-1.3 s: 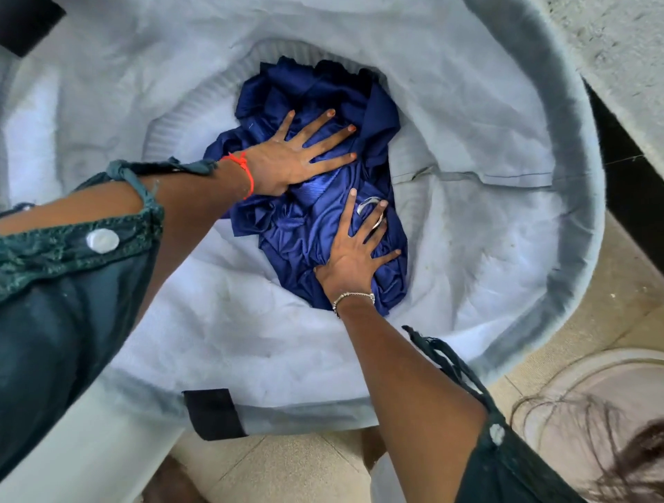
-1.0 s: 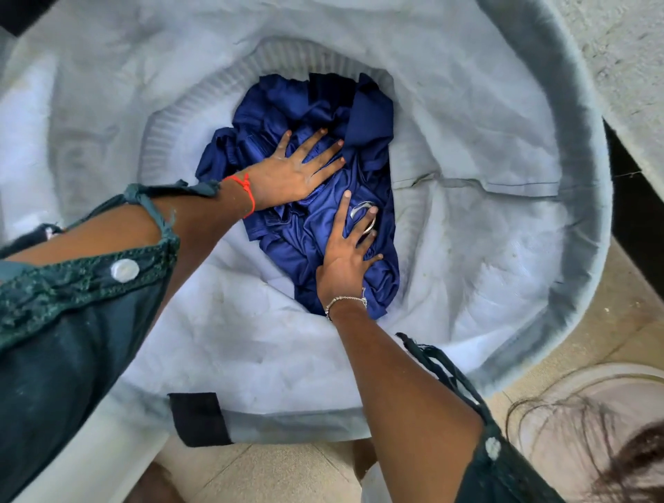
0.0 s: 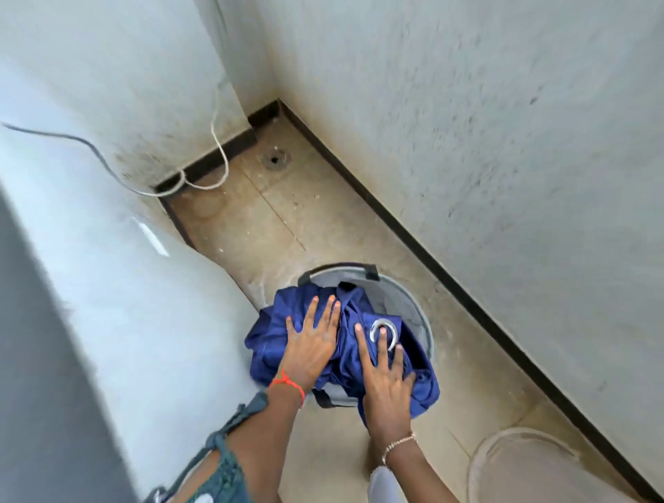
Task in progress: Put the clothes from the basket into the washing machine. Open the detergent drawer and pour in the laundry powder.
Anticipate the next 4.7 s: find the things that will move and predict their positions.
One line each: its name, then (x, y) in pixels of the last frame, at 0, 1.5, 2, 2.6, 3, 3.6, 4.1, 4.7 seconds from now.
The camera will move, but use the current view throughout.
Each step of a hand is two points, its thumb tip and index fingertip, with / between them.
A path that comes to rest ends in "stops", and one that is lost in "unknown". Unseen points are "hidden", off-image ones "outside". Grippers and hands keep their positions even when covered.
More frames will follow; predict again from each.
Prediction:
blue cloth with metal eyelet: (342, 347) outside outside outside outside stops

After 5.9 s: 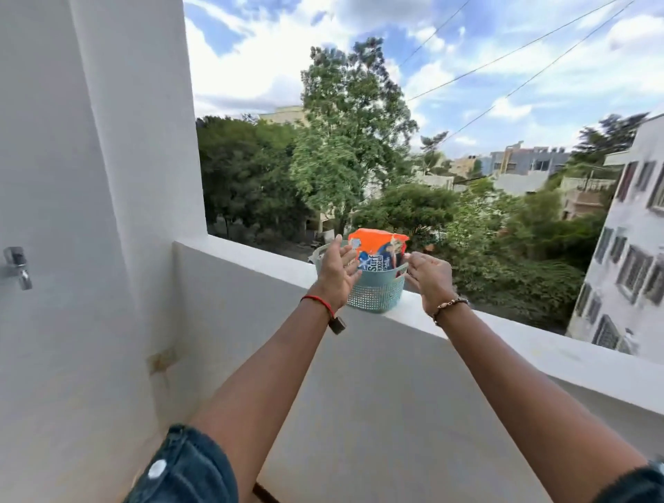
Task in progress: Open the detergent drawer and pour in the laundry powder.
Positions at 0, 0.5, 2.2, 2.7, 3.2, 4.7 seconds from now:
orange laundry powder packet: (376, 257) (377, 256) outside outside outside outside
left hand: (344, 238)/(355, 249) (366, 246)/(365, 252) unknown
right hand: (404, 258)/(400, 256) (390, 248)/(392, 245) outside outside outside outside

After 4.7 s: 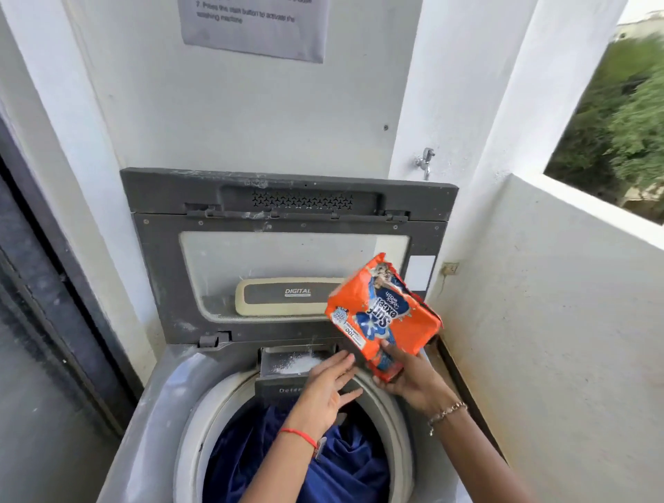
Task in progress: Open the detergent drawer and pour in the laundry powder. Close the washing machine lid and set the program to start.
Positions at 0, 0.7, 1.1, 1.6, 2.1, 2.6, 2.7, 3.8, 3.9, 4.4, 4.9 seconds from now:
grey detergent drawer: (294, 375) (294, 375) (294, 375) (294, 375) (294, 375) (294, 375) (294, 375) (301, 364) (299, 362) stops
orange laundry powder packet: (382, 317) outside outside outside outside outside hidden hidden hidden hidden hidden
left hand: (354, 362)/(354, 353) outside outside outside outside (482, 297)/(472, 282) (417, 316)/(409, 298) (275, 360)/(260, 355) (275, 352)/(261, 353) (273, 344)/(268, 353) (317, 188)/(291, 154)
right hand: (379, 347)/(381, 344) outside outside outside outside (486, 324)/(488, 309) (430, 339)/(432, 323) (336, 353)/(335, 356) (336, 348)/(335, 352) (331, 341)/(339, 346) (321, 199)/(332, 163)

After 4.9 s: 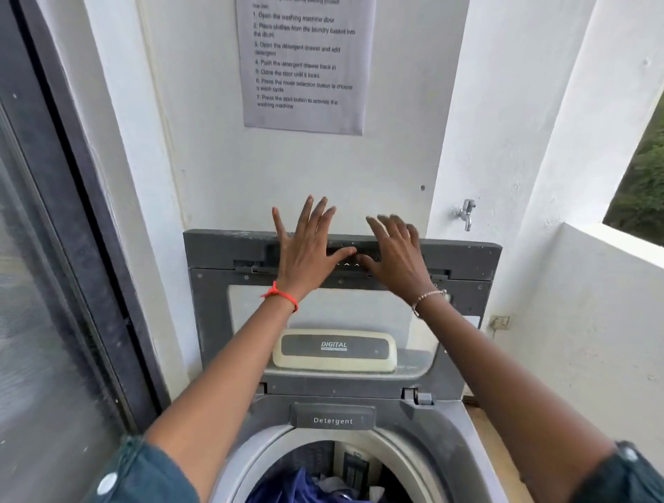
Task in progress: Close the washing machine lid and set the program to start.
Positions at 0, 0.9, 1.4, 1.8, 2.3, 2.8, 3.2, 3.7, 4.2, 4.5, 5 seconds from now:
washing machine lid with window: (337, 314) (336, 405) outside (333, 496) stops
left hand: (355, 247)/(332, 215) (357, 459)/(348, 368) outside outside outside outside outside outside outside outside outside
right hand: (359, 256)/(371, 223) (385, 466)/(372, 382) outside outside outside outside outside outside outside outside outside

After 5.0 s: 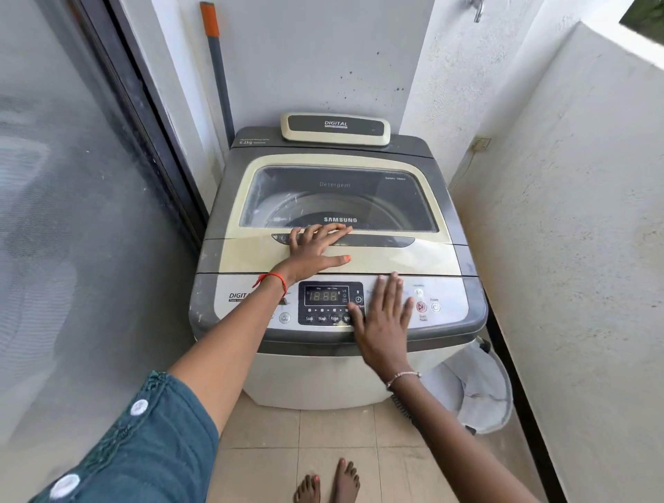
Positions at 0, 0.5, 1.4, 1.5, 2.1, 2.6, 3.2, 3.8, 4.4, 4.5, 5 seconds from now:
left hand: (352, 258)/(354, 228) (346, 252)/(350, 225) (330, 236)/(355, 245) (329, 235)/(354, 244) (327, 240)/(350, 244) (330, 242)/(352, 248) (347, 254)/(358, 253) stops
right hand: (354, 304)/(386, 275) (320, 310)/(343, 279) (318, 314)/(352, 262) (318, 314)/(354, 263) (319, 312)/(354, 263) (320, 313)/(356, 263) (315, 311)/(359, 261) (330, 315)/(359, 264) (331, 317)/(356, 268) (337, 317)/(357, 269) (420, 301)/(447, 259)

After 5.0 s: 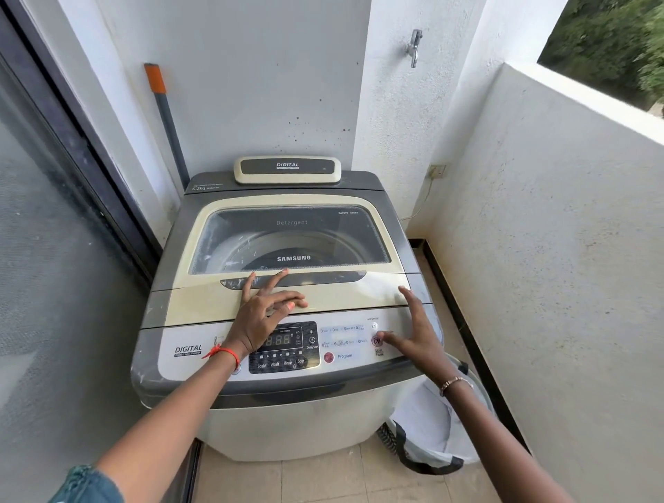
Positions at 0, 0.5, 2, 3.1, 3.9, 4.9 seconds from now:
left hand: (293, 298)/(306, 296) (294, 298)/(306, 297) (302, 304)/(309, 297) (274, 331)/(253, 289) (272, 331)/(255, 284) (274, 330)/(254, 283)
right hand: (374, 335)/(397, 289) (370, 338)/(398, 288) (366, 329)/(392, 285) (356, 313)/(374, 270) stops

